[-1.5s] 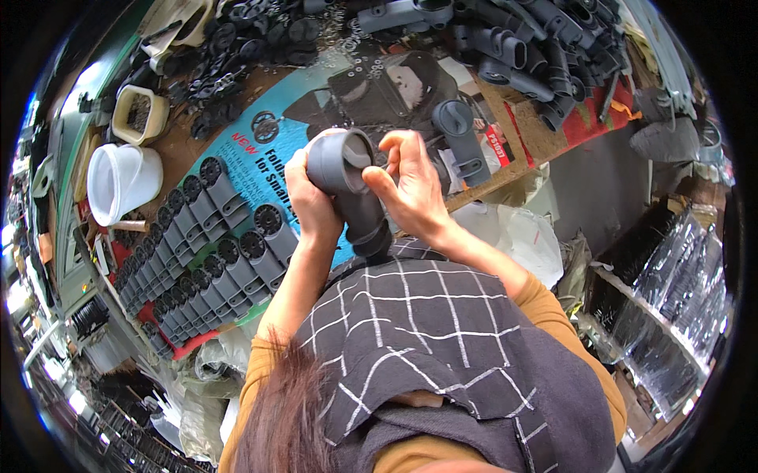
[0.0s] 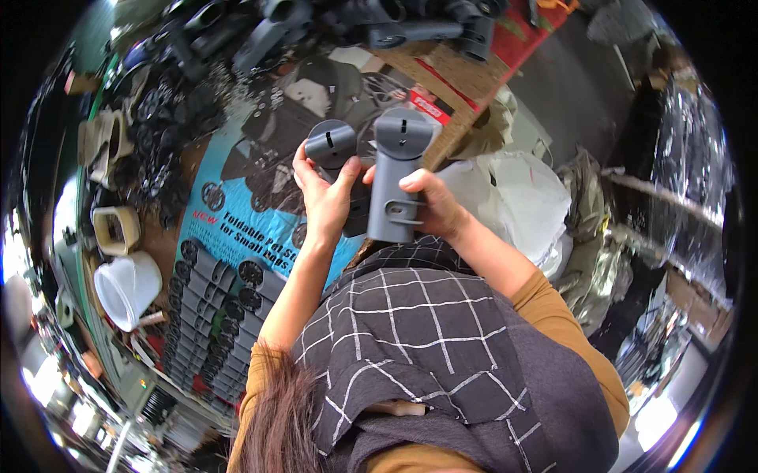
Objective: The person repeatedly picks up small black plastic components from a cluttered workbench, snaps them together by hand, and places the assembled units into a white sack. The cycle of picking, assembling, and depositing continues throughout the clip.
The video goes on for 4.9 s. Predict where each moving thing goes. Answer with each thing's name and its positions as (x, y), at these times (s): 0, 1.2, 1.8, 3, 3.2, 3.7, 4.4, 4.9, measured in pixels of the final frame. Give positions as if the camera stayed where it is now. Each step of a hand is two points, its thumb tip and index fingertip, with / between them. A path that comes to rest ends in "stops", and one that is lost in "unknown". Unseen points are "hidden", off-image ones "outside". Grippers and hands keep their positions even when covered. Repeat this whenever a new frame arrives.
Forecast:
grey plastic hinge housing: hidden (261, 44) (294, 189) (312, 207) (314, 206) (323, 211) (273, 198) (254, 227)
round black ridged cap: hidden hidden hidden (291, 186) (294, 185) (302, 191) (266, 188) (253, 200)
left hand: (356, 161)/(309, 141) (168, 217)/(155, 214) (264, 172)/(252, 163) (289, 201)/(278, 198) (291, 200)/(279, 187) (302, 208)/(294, 189) (265, 192)/(247, 194) (193, 227)/(241, 189)
right hand: (406, 184)/(367, 179) (292, 77)/(274, 59) (256, 147)/(231, 159) (297, 184)/(305, 170) (295, 185)/(294, 171) (306, 194)/(301, 181) (287, 222)/(292, 178) (271, 255)/(276, 221)

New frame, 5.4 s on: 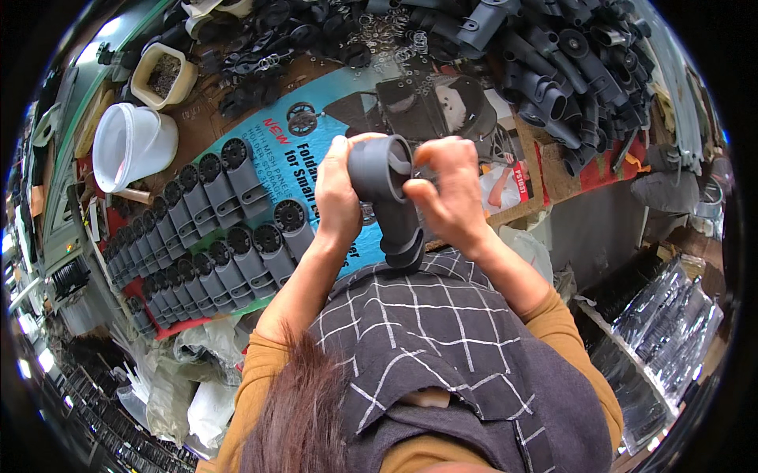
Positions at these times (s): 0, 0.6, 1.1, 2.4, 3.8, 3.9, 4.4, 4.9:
grey plastic hinge housing: (388, 199) (420, 177) (479, 165) stops
grey plastic hinge housing: hidden hidden (533, 89) (533, 89) (394, 221) (395, 221) (391, 203) (380, 192)
round black ridged cap: (399, 166) (426, 162) (480, 142) stops
round black ridged cap: hidden hidden hidden (413, 190) (385, 188) (386, 190) (381, 177) (383, 163)
left hand: (334, 138)/(380, 141) (378, 125)/(414, 139) (388, 143)/(389, 143) (401, 183)/(402, 173) (377, 203)/(373, 176) (379, 206)/(378, 181) (385, 193)/(362, 169) (321, 139)/(367, 144)
right hand: (397, 184)/(421, 159) (407, 216)/(447, 150) (525, 108)/(573, 106) (422, 173)/(418, 149) (392, 190)/(391, 175) (392, 192)/(391, 179) (384, 186)/(401, 159) (378, 220)/(385, 192)

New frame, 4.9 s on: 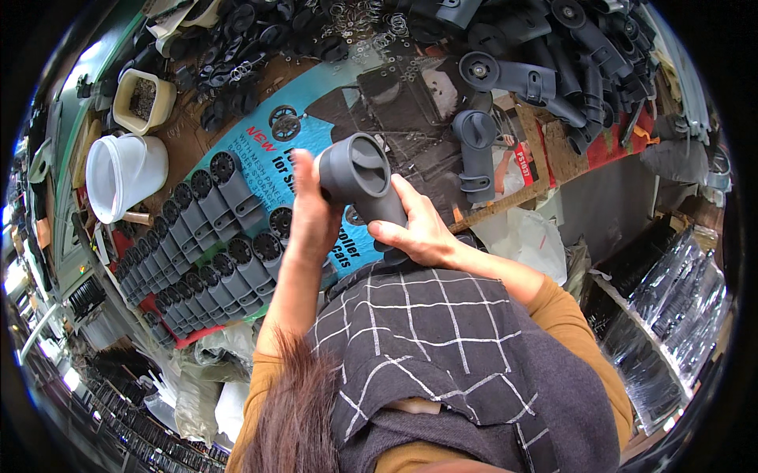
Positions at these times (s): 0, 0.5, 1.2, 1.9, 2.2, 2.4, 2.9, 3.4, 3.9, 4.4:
grey plastic hinge housing: (476, 154) (476, 154) (476, 154) (503, 234) (542, 279) hidden hidden hidden hidden hidden
grey plastic hinge housing: (372, 192) (386, 212) (388, 189) (460, 184) (525, 261) hidden hidden hidden hidden hidden
grey plastic hinge housing: (507, 77) (507, 77) (507, 77) (507, 77) (507, 77) (507, 77) (495, 74) (391, 189) (402, 199) (402, 199)
left hand: (299, 148)/(351, 145) (331, 157)/(375, 155) (409, 182)/(361, 136) (480, 194)/(482, 152) (485, 198)/(487, 173) (472, 199)/(475, 177) (392, 189)/(391, 175) (383, 167)/(384, 148) (369, 156)/(367, 145) (362, 155)/(359, 149)
right hand: (368, 227)/(375, 193) (385, 184)/(401, 185) (429, 179)/(435, 163) (498, 243)/(482, 225) (537, 273)/(539, 270) (536, 263)/(549, 266) (504, 89)/(501, 55) (344, 58)/(331, 44) (340, 47)/(327, 36) (391, 147)/(387, 136)

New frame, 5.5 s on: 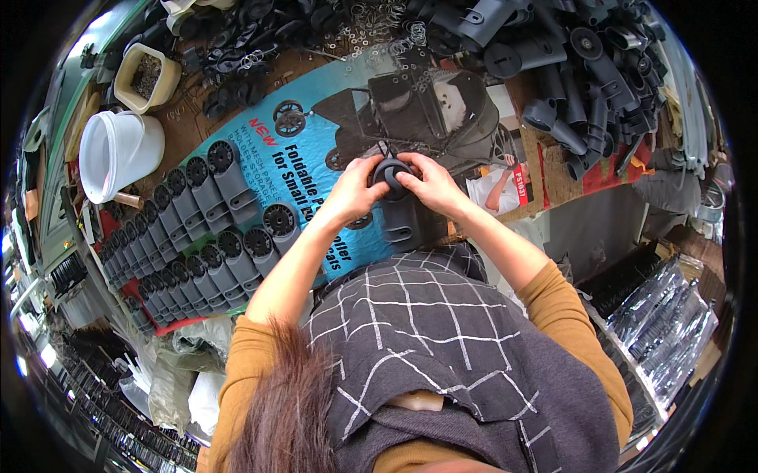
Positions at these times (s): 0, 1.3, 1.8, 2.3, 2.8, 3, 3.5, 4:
grey plastic hinge housing: (396, 203) (393, 211) (401, 191) (470, 157) stops
grey plastic hinge housing: (488, 19) (488, 19) (488, 19) (488, 19) (470, 17) (363, 161) (379, 204) (379, 204)
round black ridged cap: (390, 177) (402, 175) (411, 159) (472, 135) stops
round black ridged cap: hidden hidden hidden hidden hidden hidden (313, 5) (390, 126)
left hand: (385, 186)/(378, 156) (348, 153)/(379, 150) (357, 139)/(388, 134) (354, 132)/(372, 131) (348, 138)/(354, 132) (338, 121)/(335, 112) (263, 81)/(231, 70) (386, 156)/(370, 139)
right hand: (397, 174)/(401, 161) (390, 188)/(416, 166) (409, 177)/(423, 161) (450, 166)/(490, 146) (457, 34)/(462, 34) (376, 183)/(373, 164) outside (402, 132)/(403, 125)

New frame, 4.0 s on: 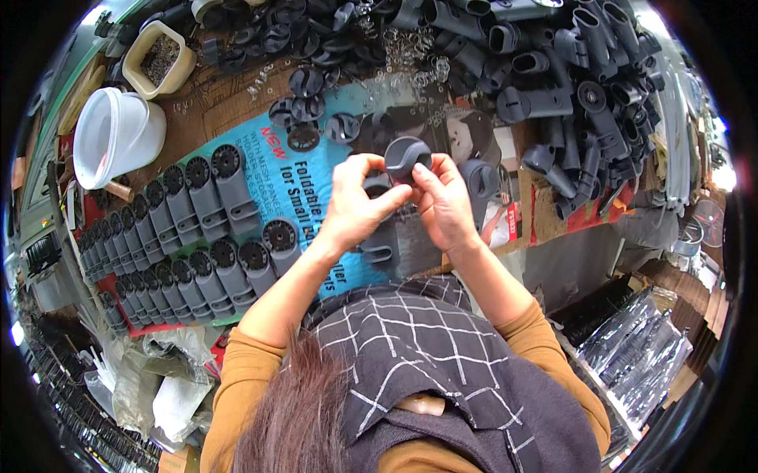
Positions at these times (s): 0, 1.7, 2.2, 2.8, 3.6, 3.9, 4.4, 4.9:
grey plastic hinge housing: (477, 192) (477, 192) (477, 192) (477, 192) (477, 192) (477, 192) (477, 192) (472, 227)
grey plastic hinge housing: (379, 231) (384, 243) (388, 232) (396, 239) (405, 229) (399, 229) (414, 239) (400, 234)
round black ridged cap: (407, 157) (377, 214) (392, 193) (398, 208) (405, 199) (399, 197) hidden hidden
left hand: (399, 186)/(384, 167) (375, 232)/(366, 202) (360, 198)/(367, 168) (341, 179)/(387, 187) (342, 171)/(386, 174) (343, 166)/(379, 177) (409, 222)/(388, 171) (421, 224)/(391, 169)
right hand: (420, 165)/(419, 158) (380, 210)/(386, 199) (384, 256)/(375, 227) (384, 263)/(394, 231) (396, 260)/(434, 208) (385, 268)/(423, 210) (403, 269)/(403, 235) (478, 238)/(461, 208)

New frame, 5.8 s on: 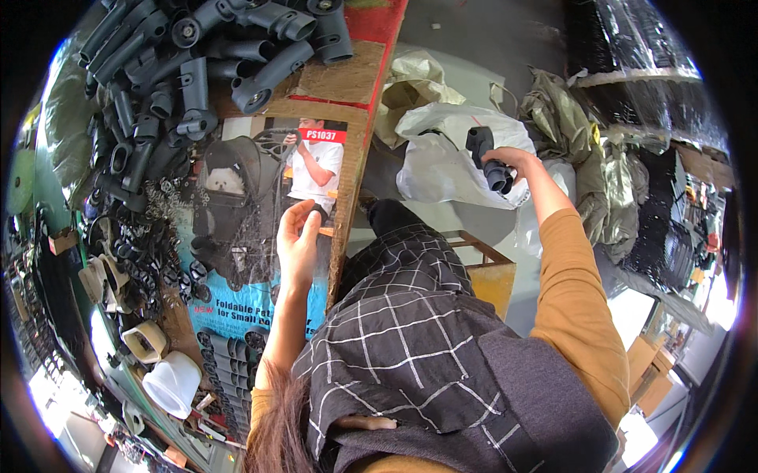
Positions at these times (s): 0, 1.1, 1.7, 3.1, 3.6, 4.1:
grey plastic hinge housing: hidden (264, 269) (273, 277) (245, 269) (221, 290) (233, 292)
round black ridged cap: hidden hidden (241, 260) (236, 261) (211, 273) (222, 265)
left hand: (316, 215)/(311, 203) (244, 258)/(243, 250) (234, 272)/(232, 271) (237, 264)/(229, 265) (188, 294)/(206, 266) (197, 284)/(211, 258)
right hand: (481, 159)/(489, 161) (219, 225)/(223, 217) (242, 253)/(242, 242) (263, 285)/(257, 245) (240, 307)/(244, 277) (218, 275)/(231, 255)

